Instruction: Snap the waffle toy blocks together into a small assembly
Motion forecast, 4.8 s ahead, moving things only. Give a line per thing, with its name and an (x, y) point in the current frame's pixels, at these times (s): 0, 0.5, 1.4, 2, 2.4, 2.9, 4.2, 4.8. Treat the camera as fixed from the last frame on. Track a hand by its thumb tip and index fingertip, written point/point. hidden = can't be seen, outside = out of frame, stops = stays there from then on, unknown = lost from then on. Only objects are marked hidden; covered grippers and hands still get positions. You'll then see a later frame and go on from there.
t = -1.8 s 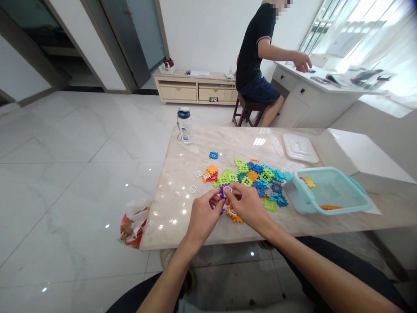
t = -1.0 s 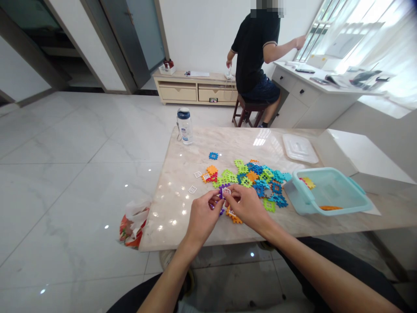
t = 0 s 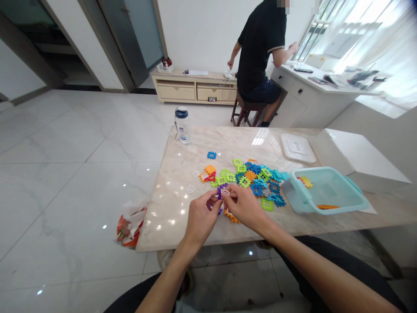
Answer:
purple waffle block frame: (222, 190) (222, 190) (223, 191) (223, 193) (224, 194) (223, 193) (224, 193) (212, 247)
small white square insert: (225, 192) (225, 192) (226, 193) (226, 195) (226, 196) (226, 195) (227, 189) (232, 187)
left hand: (221, 200)/(223, 194) (221, 197)/(223, 194) (222, 197)/(223, 194) (220, 199)/(225, 201) (220, 200)/(226, 203) (220, 198)/(225, 203) (224, 198)/(227, 204) (207, 198)/(210, 198)
right hand: (222, 194)/(222, 199) (223, 194)/(225, 203) (224, 193)/(232, 206) (224, 193)/(231, 208) (225, 194)/(230, 209) (222, 195)/(224, 203) (225, 189)/(227, 197) (228, 186)/(231, 195)

